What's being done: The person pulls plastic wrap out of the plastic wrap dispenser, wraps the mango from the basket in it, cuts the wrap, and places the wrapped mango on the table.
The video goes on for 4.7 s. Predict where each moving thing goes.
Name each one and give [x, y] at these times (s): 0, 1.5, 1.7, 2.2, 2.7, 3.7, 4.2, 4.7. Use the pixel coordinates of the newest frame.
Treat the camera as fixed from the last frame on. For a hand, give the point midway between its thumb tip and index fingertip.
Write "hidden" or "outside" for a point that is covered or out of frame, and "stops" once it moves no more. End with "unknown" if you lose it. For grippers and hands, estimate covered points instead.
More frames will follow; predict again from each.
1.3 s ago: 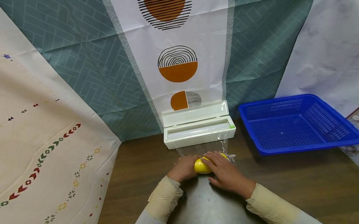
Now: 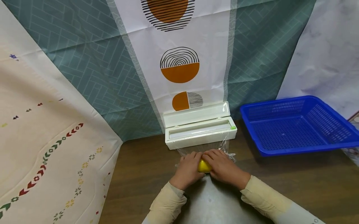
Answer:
yellow mango: [206, 164] [205, 159] [205, 159] [204, 158] [204, 157] [205, 154] stops
clear plastic wrap sheet: [204, 147] [206, 143] [206, 143] [205, 143] [205, 142] [204, 141] stops
left hand: [202, 164] [199, 157] [198, 156] [198, 158] [197, 157] [199, 158] [196, 153] [195, 155]
right hand: [204, 164] [203, 159] [203, 159] [202, 157] [205, 158] [204, 154] [205, 154] [207, 153]

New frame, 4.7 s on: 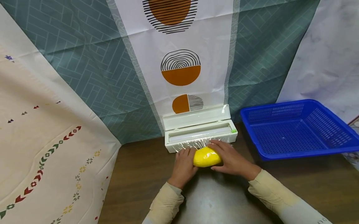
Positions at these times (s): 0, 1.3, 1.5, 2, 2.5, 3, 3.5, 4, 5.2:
yellow mango: [207, 157] [207, 147] [205, 143] [204, 134] [202, 129] [202, 125] [203, 121] [203, 118] [206, 116]
clear plastic wrap sheet: [203, 143] [203, 137] [201, 133] [203, 136] [202, 134] [202, 135] [203, 134] [203, 132] [204, 132]
left hand: [196, 158] [191, 148] [190, 144] [189, 138] [187, 132] [187, 128] [187, 125] [186, 122] [186, 120]
right hand: [208, 157] [214, 146] [214, 142] [213, 134] [212, 128] [212, 124] [213, 121] [213, 118] [217, 116]

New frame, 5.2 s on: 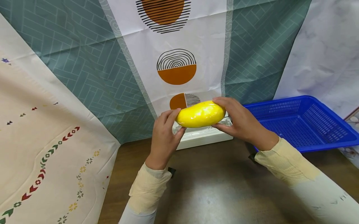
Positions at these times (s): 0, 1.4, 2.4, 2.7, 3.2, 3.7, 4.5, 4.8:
yellow mango: [201, 114] [207, 150] [209, 165] [209, 167] [209, 169] [208, 169] [208, 166] [207, 163]
clear plastic wrap sheet: [200, 130] [202, 137] [202, 145] [202, 148] [202, 150] [203, 149] [202, 146] [202, 145]
left hand: [182, 118] [188, 154] [194, 171] [194, 173] [195, 175] [195, 170] [203, 166] [202, 163]
right hand: [213, 114] [218, 150] [220, 165] [219, 167] [218, 169] [216, 169] [216, 163] [214, 159]

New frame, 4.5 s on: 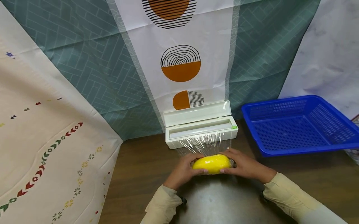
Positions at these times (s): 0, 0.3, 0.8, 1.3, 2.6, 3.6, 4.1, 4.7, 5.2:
yellow mango: [211, 164] [210, 162] [209, 160] [209, 159] [208, 153] [208, 151] [206, 141] [204, 129] [203, 123]
clear plastic wrap sheet: [205, 145] [205, 143] [204, 142] [203, 141] [204, 139] [204, 137] [203, 132] stops
left hand: [205, 165] [205, 162] [204, 157] [201, 151] [199, 155] [196, 152] [191, 142] [189, 130] [189, 123]
right hand: [218, 162] [217, 158] [212, 161] [213, 159] [213, 153] [213, 150] [214, 141] [212, 128] [211, 122]

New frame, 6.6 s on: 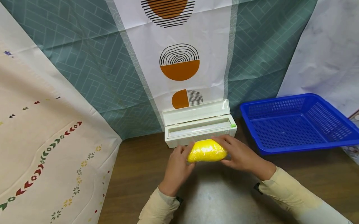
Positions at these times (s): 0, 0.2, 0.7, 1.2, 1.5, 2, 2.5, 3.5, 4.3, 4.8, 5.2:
yellow mango: [207, 151] [207, 154] [207, 159] [206, 158] [206, 157] [206, 154] [207, 155] [218, 154] stops
clear plastic wrap sheet: [203, 137] [203, 139] [204, 142] [203, 143] [204, 141] [203, 141] [204, 142] [189, 147] stops
left hand: [193, 153] [193, 157] [195, 161] [195, 161] [194, 159] [192, 158] [192, 157] [208, 140] [230, 127] [234, 126] [231, 128]
right hand: [215, 150] [214, 154] [214, 158] [212, 158] [212, 156] [211, 154] [211, 152] [230, 125] stops

